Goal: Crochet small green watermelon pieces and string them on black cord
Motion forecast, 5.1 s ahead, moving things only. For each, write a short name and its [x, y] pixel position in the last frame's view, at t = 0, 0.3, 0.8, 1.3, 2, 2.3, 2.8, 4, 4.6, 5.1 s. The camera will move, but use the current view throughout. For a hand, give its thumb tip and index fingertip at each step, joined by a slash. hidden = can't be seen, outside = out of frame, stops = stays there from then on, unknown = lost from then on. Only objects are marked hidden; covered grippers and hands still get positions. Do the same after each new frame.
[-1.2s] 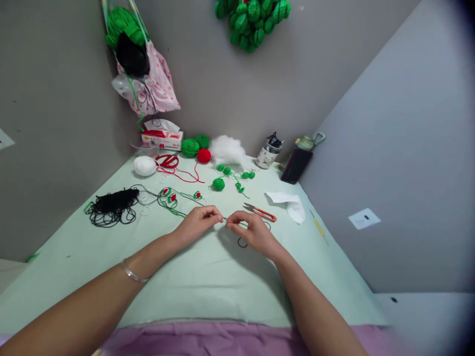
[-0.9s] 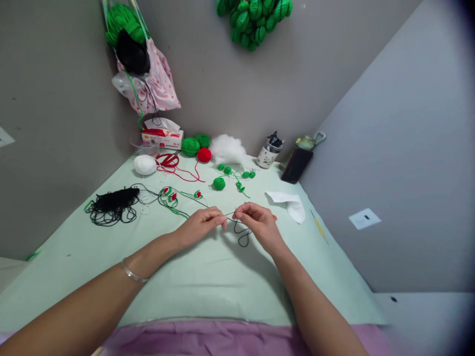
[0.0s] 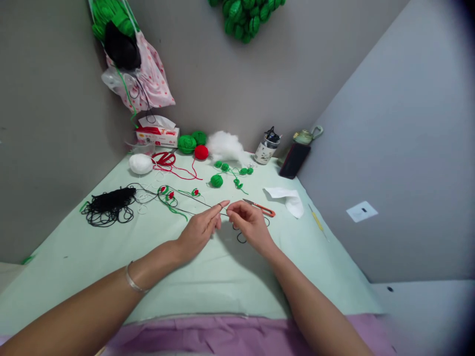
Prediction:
black cord strand: [226, 215] [225, 212] [225, 211] [225, 212] [225, 215] [225, 214] [225, 211] [233, 186] [245, 187] [254, 211]
small metal sewing needle: [226, 209] [225, 208] [226, 208] [226, 209] [226, 210] [227, 210] [226, 208] [266, 188] [300, 185] [318, 187]
left hand: [218, 216]/[228, 203] [218, 217]/[228, 203] [218, 219]/[229, 204] [219, 219]/[229, 205] [220, 217]/[230, 205] [220, 218]/[230, 209] [219, 218]/[229, 210] [197, 190]/[193, 190] [196, 190]/[193, 193] [202, 234]/[205, 241]
right hand: [227, 212]/[227, 215] [228, 213]/[222, 214] [227, 214]/[223, 216] [227, 214]/[223, 218] [226, 213]/[224, 218] [226, 212]/[227, 218] [226, 212]/[229, 219] [268, 190]/[266, 193] [301, 180]/[302, 184] [319, 182]/[323, 185]

